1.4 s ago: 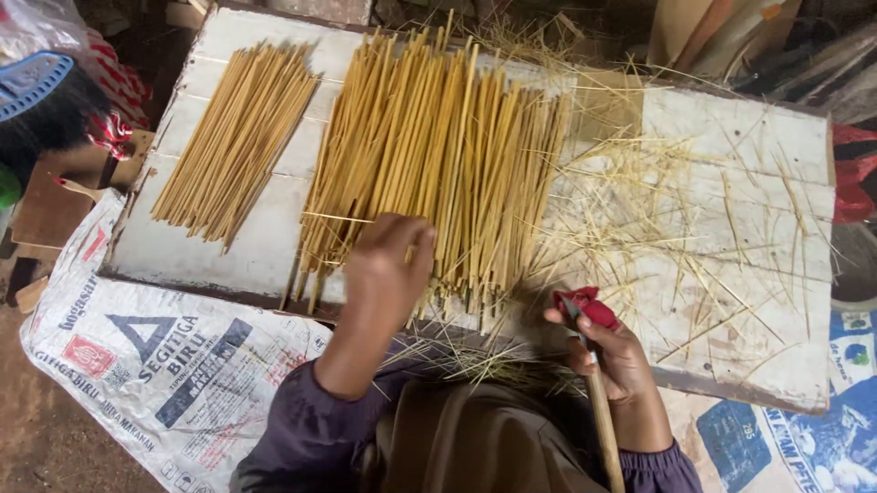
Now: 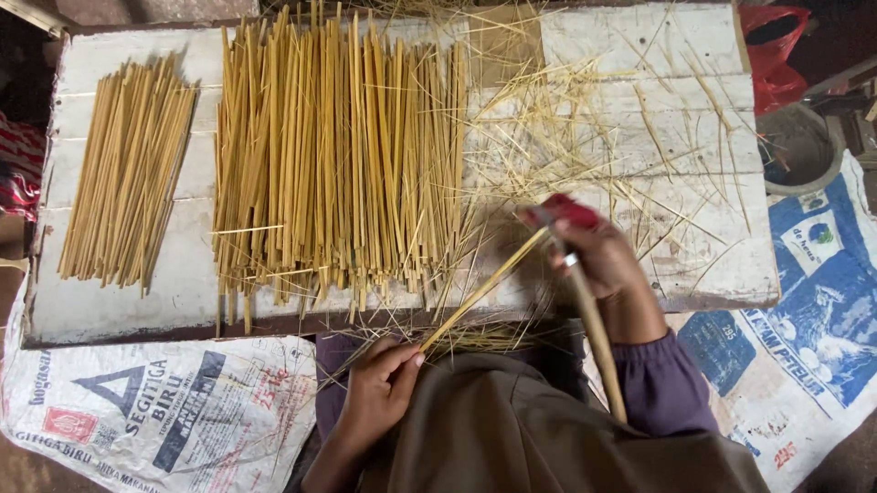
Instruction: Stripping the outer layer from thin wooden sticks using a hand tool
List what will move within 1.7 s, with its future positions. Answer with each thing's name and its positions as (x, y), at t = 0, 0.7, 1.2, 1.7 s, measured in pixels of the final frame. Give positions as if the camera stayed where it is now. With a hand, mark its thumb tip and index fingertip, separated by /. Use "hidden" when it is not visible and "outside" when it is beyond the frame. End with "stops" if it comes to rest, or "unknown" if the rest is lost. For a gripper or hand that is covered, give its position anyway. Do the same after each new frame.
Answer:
knife with long wooden handle: (589, 312) (517, 349) (510, 358) (493, 370)
left hand: (419, 360)/(423, 346) (427, 349)/(434, 336) (428, 354)/(432, 341) (430, 355)/(446, 350)
right hand: (556, 226)/(544, 215) (480, 290)/(459, 273) (471, 305)/(451, 277) (454, 334)/(437, 323)

